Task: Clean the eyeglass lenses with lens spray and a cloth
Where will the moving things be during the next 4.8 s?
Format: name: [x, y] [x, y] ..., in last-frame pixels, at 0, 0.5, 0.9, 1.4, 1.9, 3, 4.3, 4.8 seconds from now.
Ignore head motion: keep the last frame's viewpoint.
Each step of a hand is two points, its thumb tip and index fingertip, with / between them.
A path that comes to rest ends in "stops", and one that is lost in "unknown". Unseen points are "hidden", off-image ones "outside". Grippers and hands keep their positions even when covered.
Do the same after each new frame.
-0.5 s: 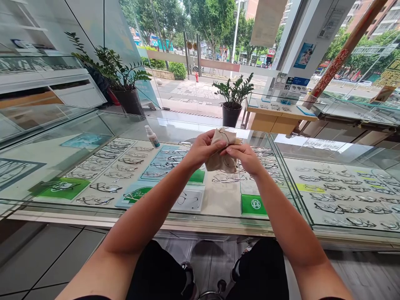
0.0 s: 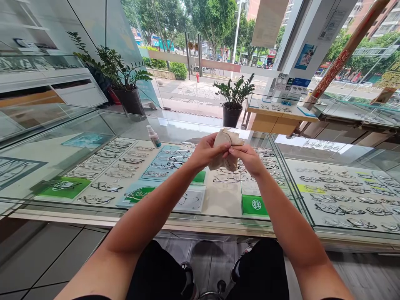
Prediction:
beige cleaning cloth: [224, 150] [224, 154] [223, 155] [222, 155] [220, 155] [210, 138] [215, 145] [210, 136]
left hand: [234, 144]/[229, 145] [227, 136]/[224, 150] [233, 147]/[229, 146] [225, 133]/[224, 148] [233, 141]/[227, 148] [222, 137]/[215, 138] [235, 154]/[231, 136] [230, 145]/[217, 127]
right hand: [227, 149]/[223, 158] [229, 150]/[226, 161] [229, 148]/[227, 159] [227, 150]/[224, 161] [225, 151]/[223, 161] [241, 139]/[239, 151] [238, 145]/[238, 156] [256, 127]/[257, 137]

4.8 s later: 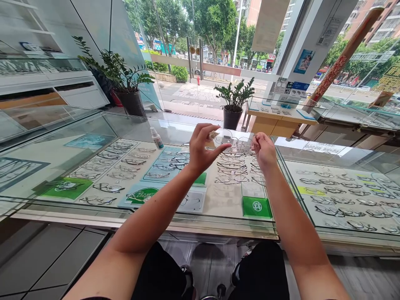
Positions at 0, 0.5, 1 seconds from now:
thin wire-frame eyeglasses: [233, 142] [240, 106] [257, 68]
beige cleaning cloth: [212, 138] [200, 102] [202, 75]
left hand: [232, 147]/[220, 129] [230, 110]/[206, 84] [247, 90]/[215, 39]
right hand: [257, 129]/[257, 140] [251, 122]/[262, 98] [274, 89]/[294, 50]

